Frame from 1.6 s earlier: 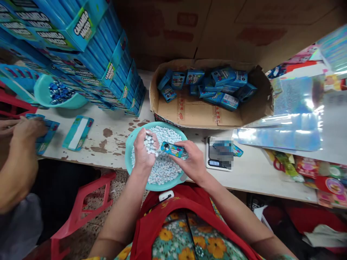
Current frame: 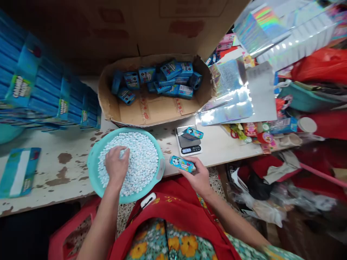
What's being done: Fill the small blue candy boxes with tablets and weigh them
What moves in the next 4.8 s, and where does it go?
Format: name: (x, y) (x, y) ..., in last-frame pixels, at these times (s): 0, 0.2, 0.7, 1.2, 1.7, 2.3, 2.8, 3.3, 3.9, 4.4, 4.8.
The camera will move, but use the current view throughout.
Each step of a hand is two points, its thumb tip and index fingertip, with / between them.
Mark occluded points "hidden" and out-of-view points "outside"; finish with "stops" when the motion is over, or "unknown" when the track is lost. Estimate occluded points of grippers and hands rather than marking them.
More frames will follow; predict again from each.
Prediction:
small blue candy box: (192, 134) (192, 134) (193, 132) (146, 148) (171, 142) (192, 134) (192, 134) (192, 134) (185, 135) (148, 150) (179, 140)
left hand: (129, 149)/(129, 149) (139, 141)/(139, 141) (142, 139)/(142, 140) (117, 145)/(124, 145) (121, 150)/(121, 149) (126, 143)/(124, 142) (131, 139)/(130, 138) (159, 134)/(158, 132) (158, 125)/(165, 125) (128, 143)/(129, 144) (127, 144)/(122, 140)
right hand: (180, 169)/(184, 160) (180, 168)/(183, 161) (192, 135)/(198, 130) (138, 162)/(139, 150) (167, 153)/(170, 141) (205, 138)/(207, 132) (212, 148)/(212, 146) (214, 152)/(214, 151) (186, 140)/(189, 133) (148, 157)/(148, 148) (182, 147)/(186, 138)

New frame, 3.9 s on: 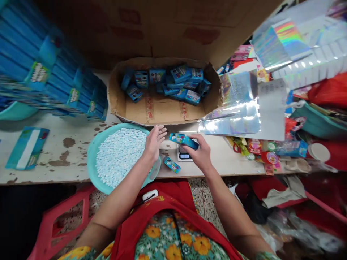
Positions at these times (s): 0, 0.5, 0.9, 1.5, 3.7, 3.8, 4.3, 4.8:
small blue candy box: (183, 140) (144, 148) (176, 144) (193, 141) (193, 141) (193, 141) (194, 142) (157, 144)
left hand: (157, 125)/(164, 127) (126, 138)/(126, 139) (124, 139)/(121, 135) (138, 137)/(138, 134) (102, 138)/(100, 133) (119, 136)/(118, 132) (128, 143)/(129, 140) (121, 141)/(129, 136)
right hand: (182, 145)/(186, 138) (141, 155)/(143, 146) (177, 151)/(183, 143) (199, 156)/(203, 151) (206, 156)/(209, 149) (206, 156)/(209, 149) (193, 149)/(204, 140) (158, 152)/(161, 141)

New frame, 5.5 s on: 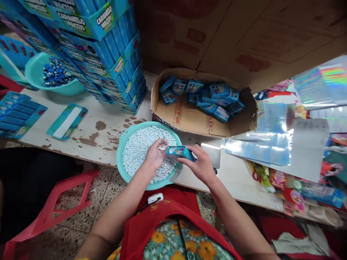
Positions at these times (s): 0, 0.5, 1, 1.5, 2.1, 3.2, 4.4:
small blue candy box: (180, 152) (222, 152) (223, 152) (223, 152) (223, 152) (187, 160) (220, 153)
small blue candy box: (221, 114) (221, 114) (220, 111) (228, 137) (240, 176) stops
left hand: (162, 139)/(165, 140) (167, 136)/(164, 133) (168, 137)/(164, 135) (174, 137)/(170, 135) (225, 156)/(230, 150) unknown
right hand: (179, 159)/(182, 149) (220, 157)/(225, 152) (220, 116)/(225, 107) unknown

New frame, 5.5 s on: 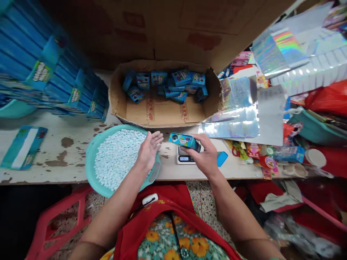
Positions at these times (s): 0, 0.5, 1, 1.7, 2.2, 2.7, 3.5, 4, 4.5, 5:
small blue candy box: (183, 141) (155, 146) (140, 148) (83, 153) outside (30, 161) hidden hidden hidden hidden
small blue candy box: (221, 159) (221, 159) (221, 159) (221, 159) (221, 158) (221, 158) (217, 159) (194, 154) (145, 154) (142, 156)
left hand: (152, 132)/(160, 134) (136, 143)/(134, 137) (122, 141)/(126, 136) (88, 160)/(72, 148) (0, 167)/outside (73, 162)/(72, 154) (130, 143)/(127, 144) (113, 141)/(115, 145) unknown
right hand: (181, 146)/(185, 137) (154, 152)/(158, 143) (141, 154)/(146, 143) (180, 154)/(201, 143) unknown

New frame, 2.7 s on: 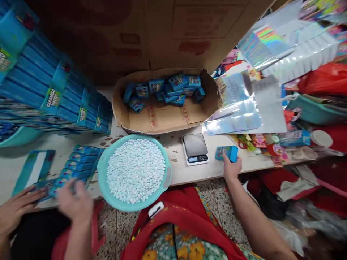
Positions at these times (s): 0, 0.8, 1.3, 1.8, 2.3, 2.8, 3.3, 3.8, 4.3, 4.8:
small blue candy box: (227, 153) (223, 154) (201, 154) (152, 163) (149, 165) (148, 163) (144, 164) (147, 166) (157, 160) (141, 170)
left hand: (87, 180)/(84, 173) (138, 153)/(135, 154) (123, 153)/(125, 156) unknown
right hand: (223, 154)/(232, 154) (217, 161)/(230, 151) (198, 161)/(199, 152) (146, 173)/(146, 162) (143, 171)/(142, 161) (142, 172)/(141, 161) (142, 171)/(140, 161) (144, 173)/(144, 160) (153, 167)/(154, 157) (136, 175)/(134, 166)

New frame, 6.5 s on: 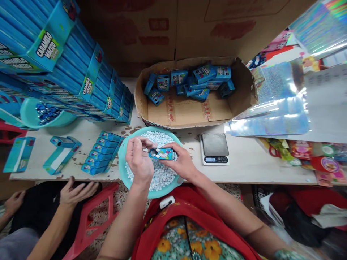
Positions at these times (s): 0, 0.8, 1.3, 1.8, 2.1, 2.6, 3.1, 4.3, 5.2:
small blue candy box: (162, 154) (203, 144) (231, 136) (225, 138) (225, 138) (225, 138) (226, 139) (221, 139) (221, 139)
small blue candy box: hidden hidden hidden (210, 82) (225, 106) (299, 157) (279, 164) (264, 162) (271, 162)
left hand: (139, 139)/(147, 142) (167, 139)/(166, 136) (228, 102)/(232, 87) (208, 88)/(204, 79) (230, 115)/(219, 108) (223, 133)/(221, 128) (240, 139)/(234, 127) (155, 140)/(156, 145) (242, 114)/(238, 127)
right hand: (161, 160)/(162, 150) (207, 148)/(209, 138) (237, 137)/(240, 131) (244, 141)/(249, 130) (270, 138)/(273, 127) (306, 159)/(316, 159) (283, 165)/(290, 166) (267, 162)/(276, 163) (275, 162)/(279, 164)

